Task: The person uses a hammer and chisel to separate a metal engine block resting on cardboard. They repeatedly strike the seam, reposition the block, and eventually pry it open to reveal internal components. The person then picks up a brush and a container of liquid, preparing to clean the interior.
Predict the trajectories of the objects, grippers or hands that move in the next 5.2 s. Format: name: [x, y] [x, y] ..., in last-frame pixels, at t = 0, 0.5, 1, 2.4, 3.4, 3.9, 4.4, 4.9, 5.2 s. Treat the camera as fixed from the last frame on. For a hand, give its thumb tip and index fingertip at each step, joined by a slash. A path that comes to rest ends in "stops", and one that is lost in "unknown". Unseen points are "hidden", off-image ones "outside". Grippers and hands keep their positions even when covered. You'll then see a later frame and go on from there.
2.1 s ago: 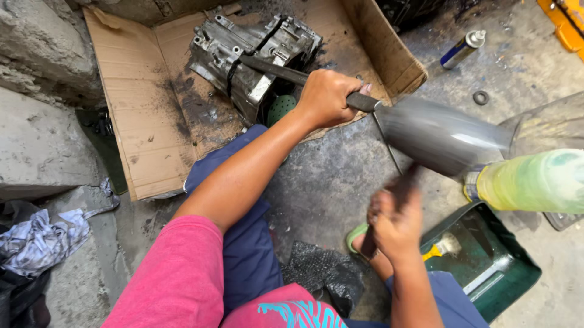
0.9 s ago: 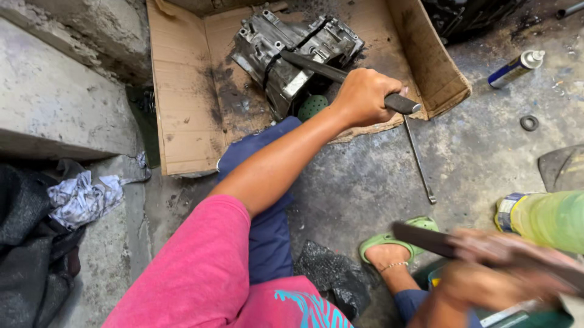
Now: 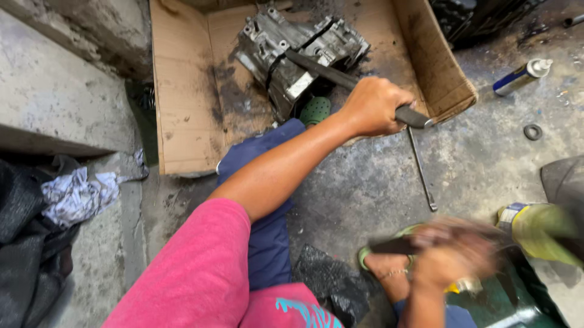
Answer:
flat steel chisel bar: [353, 85] [354, 90] [352, 80] [352, 90] [352, 86] [350, 87] [347, 82] [326, 107] [334, 100]
black rubber mallet: [502, 237] [536, 277] [518, 231] [558, 227] [532, 280] [456, 179] [520, 191] [552, 242] [543, 224]
left hand: [402, 118]/[403, 112] [402, 129]/[394, 122] [418, 119]/[398, 110] [405, 123]/[398, 116] [398, 121]/[391, 113] [398, 113]/[398, 106] [396, 118]/[401, 112] [384, 139]/[379, 133] [388, 138]/[379, 132]
right hand: [493, 248]/[465, 221] [559, 286]/[523, 261] [496, 246]/[472, 241] [529, 258]/[513, 241] [530, 264]/[499, 241] [466, 224]/[448, 220] [485, 213]/[471, 220] outside/[558, 229] [576, 233]/[545, 217]

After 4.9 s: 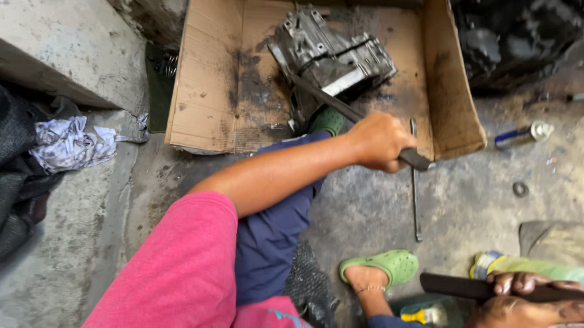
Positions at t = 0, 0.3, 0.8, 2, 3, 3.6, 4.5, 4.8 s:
flat steel chisel bar: [356, 118] [365, 114] [362, 113] [365, 111] [373, 110] stops
black rubber mallet: [538, 292] [534, 273] [525, 265] [492, 247] [503, 279] [448, 229] [508, 315] [525, 294]
left hand: [404, 162]/[400, 154] [408, 162]/[402, 154] [403, 160]/[394, 150] [408, 152]/[395, 145] [415, 151]/[401, 144] stops
right hand: [572, 296]/[545, 280] [564, 288]/[536, 267] [525, 272]/[500, 257] [453, 256]/[450, 249] [460, 281]/[447, 260] [441, 262]/[427, 250] [504, 312]/[474, 286] [509, 307]/[481, 283]

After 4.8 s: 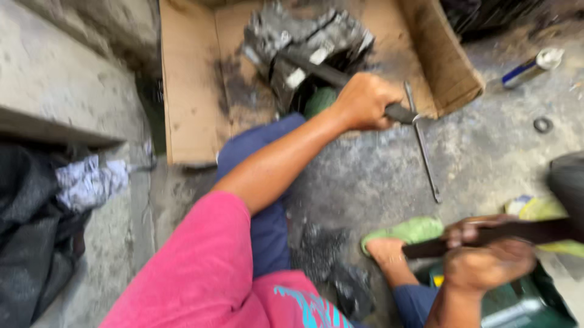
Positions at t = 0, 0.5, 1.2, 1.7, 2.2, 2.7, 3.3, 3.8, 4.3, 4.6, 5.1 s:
flat steel chisel bar: [343, 83] [347, 83] [341, 81] [332, 76] [328, 69] [341, 94] [346, 95] [356, 71] [191, 5] [142, 47] [247, 117]
black rubber mallet: [543, 230] [534, 257] [515, 268] [489, 250] [375, 173] [554, 127] [441, 153] [405, 149] [375, 146] stops
left hand: [394, 114]/[386, 108] [395, 115]/[389, 108] [383, 119]/[381, 112] [377, 107]/[369, 103] [374, 94]/[367, 89] [384, 135]/[382, 128] [401, 137]/[382, 131] [416, 85]/[399, 86] outside [101, 2]/[122, 23] [210, 84]/[218, 88]
right hand: [529, 247]/[494, 229] [525, 243]/[498, 231] [495, 266]/[472, 234] [423, 220]/[422, 209] [379, 205]/[375, 209] [512, 186]/[516, 199] [439, 156]/[460, 159] [378, 55]/[384, 53] [323, 38]/[325, 33] [322, 36]/[324, 31] [335, 39]/[347, 32]

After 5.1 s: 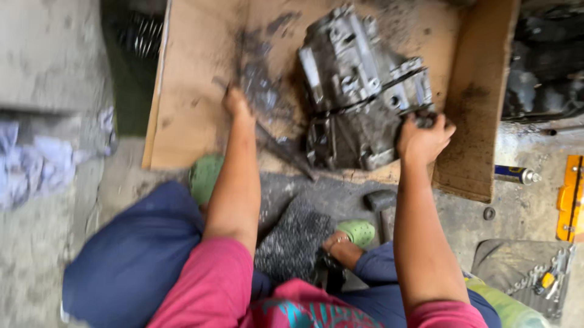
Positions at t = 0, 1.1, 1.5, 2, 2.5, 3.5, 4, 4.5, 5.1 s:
flat steel chisel bar: [265, 135] [287, 173] stops
metal engine block: [363, 93] [363, 92] [366, 90] [374, 94] [373, 109] [370, 97] [367, 99] [371, 103] [377, 112]
left hand: [230, 75]/[238, 83] [338, 123]/[320, 116] [368, 143]/[345, 116] [382, 151]/[357, 123] [388, 159]/[358, 128] [356, 147]/[330, 137] [359, 149]/[336, 146] [367, 149]/[343, 147] [367, 108]/[344, 52]
right hand: [411, 114]/[427, 114] [430, 123]/[435, 121] [425, 122]/[432, 118] [428, 119]/[434, 113] unknown

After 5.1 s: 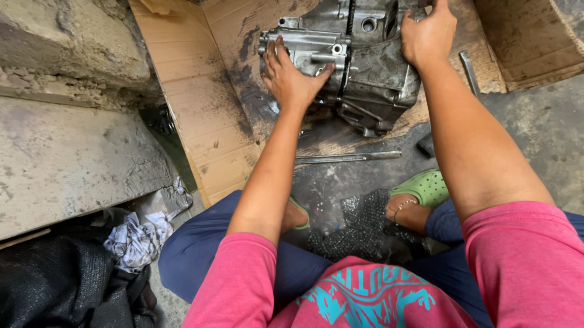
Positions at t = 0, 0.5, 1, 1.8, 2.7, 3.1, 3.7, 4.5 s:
left hand: [333, 65]/[276, 36] [326, 72]/[283, 30] [325, 72]/[282, 41] [332, 86]/[284, 79] [349, 93]/[298, 86] [323, 76]/[274, 56] [334, 81]/[284, 60] [253, 64]/[248, 78]
right hand: [407, 1]/outside [406, 7]/outside [404, 9]/outside [383, 5]/outside [386, 5]/outside outside [401, 5]/[430, 7] outside

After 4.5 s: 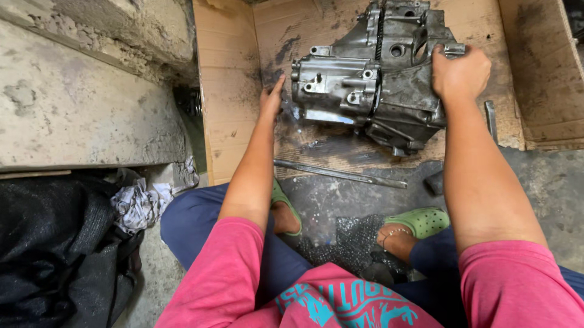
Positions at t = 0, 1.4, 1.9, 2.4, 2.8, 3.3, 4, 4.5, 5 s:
metal engine block: [376, 80] [379, 79] [375, 74] [372, 73] [369, 77] [364, 80] [356, 85] [363, 79] [370, 76]
left hand: [286, 67]/[279, 79] [296, 94]/[311, 98] [285, 84]/[299, 83] [287, 77]/[302, 78] [284, 86]/[296, 86] [285, 91]/[296, 91] [283, 106]/[294, 106] [290, 108]/[299, 108] [295, 122]/[304, 119]
right hand: [437, 38]/[464, 45] [419, 27]/[441, 22] [422, 31]/[442, 38] [422, 53]/[442, 61] [421, 62]/[440, 69] [416, 69]/[437, 74] [403, 86]/[423, 88] [421, 70]/[442, 75] [417, 56]/[440, 52]

